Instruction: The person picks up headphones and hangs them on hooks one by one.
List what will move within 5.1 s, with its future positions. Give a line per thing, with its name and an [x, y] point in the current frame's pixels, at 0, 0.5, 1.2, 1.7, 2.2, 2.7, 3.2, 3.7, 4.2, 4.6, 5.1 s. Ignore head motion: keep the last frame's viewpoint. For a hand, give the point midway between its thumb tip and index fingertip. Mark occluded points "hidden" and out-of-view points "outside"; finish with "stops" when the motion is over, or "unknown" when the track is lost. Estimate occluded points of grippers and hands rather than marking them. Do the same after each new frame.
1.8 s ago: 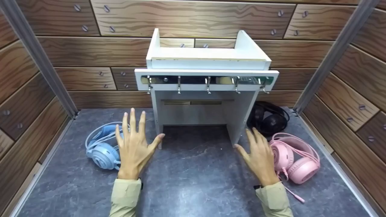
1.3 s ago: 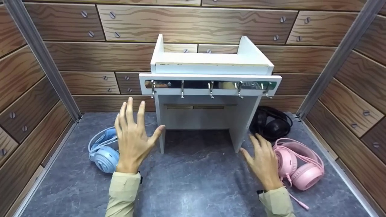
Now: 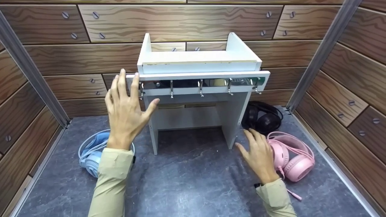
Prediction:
right hand: [244, 139] [244, 138] [244, 139] [247, 139] [250, 139] [256, 139] [261, 140] [265, 142] [271, 144] [277, 147] [280, 148]

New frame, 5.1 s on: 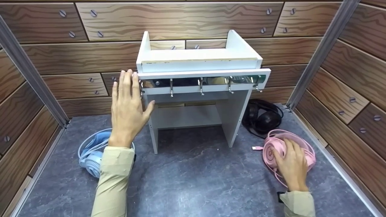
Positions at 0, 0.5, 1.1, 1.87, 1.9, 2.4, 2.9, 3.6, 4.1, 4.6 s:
right hand: [281, 146] [285, 148] [290, 150] [299, 152] [299, 152] [304, 152] [306, 153] [311, 153] stops

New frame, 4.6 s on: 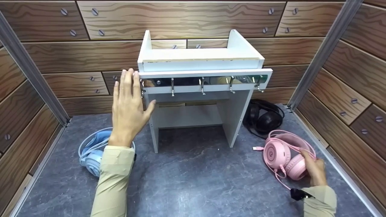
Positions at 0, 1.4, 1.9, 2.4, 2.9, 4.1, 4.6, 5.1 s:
pink headphones: [289, 154] [289, 153] [291, 152] [291, 149] [292, 146] [295, 140] [295, 135] [295, 133]
right hand: [311, 156] [307, 155] [312, 154] [313, 152] [315, 151] [318, 147] [317, 142] [317, 141]

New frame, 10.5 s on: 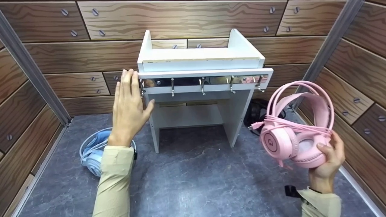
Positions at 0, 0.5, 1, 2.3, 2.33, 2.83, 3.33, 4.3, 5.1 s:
pink headphones: [297, 127] [297, 127] [296, 127] [293, 125] [293, 125] [291, 125] [290, 125] stops
right hand: [325, 138] [325, 139] [323, 139] [321, 137] [321, 138] [320, 138] [319, 138] [317, 137] [315, 137]

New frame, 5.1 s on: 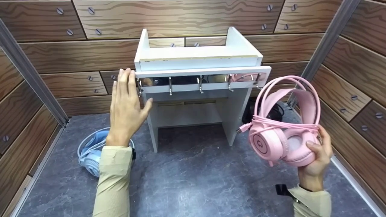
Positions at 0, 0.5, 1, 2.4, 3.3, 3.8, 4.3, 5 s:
pink headphones: [285, 123] [283, 123] [275, 125] [255, 121] stops
right hand: [313, 135] [311, 134] [303, 136] [270, 136] [268, 134] [267, 131] [273, 130] [282, 126]

